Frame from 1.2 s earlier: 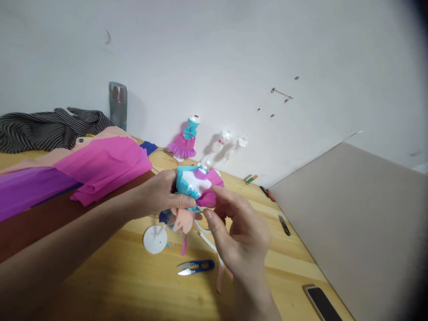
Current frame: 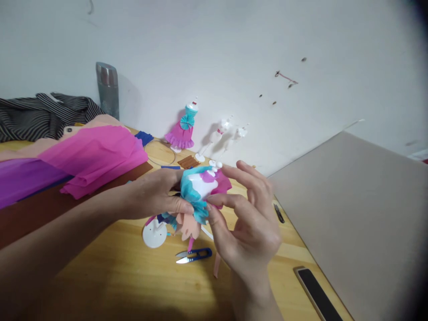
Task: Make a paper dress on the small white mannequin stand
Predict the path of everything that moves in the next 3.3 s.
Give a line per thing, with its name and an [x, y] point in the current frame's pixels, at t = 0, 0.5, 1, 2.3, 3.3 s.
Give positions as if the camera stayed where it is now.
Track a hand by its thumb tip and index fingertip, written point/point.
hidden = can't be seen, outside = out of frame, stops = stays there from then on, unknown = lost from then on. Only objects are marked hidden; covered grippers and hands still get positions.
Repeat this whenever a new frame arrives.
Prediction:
small white mannequin stand with teal, pink and peach paper dress: [193, 196] [192, 192] [191, 187] [184, 182] [173, 176]
left hand: [197, 212]/[191, 206] [193, 207]/[189, 205] [193, 199]/[191, 197] [197, 192]/[189, 187] [181, 186]/[184, 180]
right hand: [212, 203]/[207, 204] [224, 198]/[234, 191] [200, 203]/[200, 206] [209, 197]/[204, 199] [214, 197]/[209, 196]

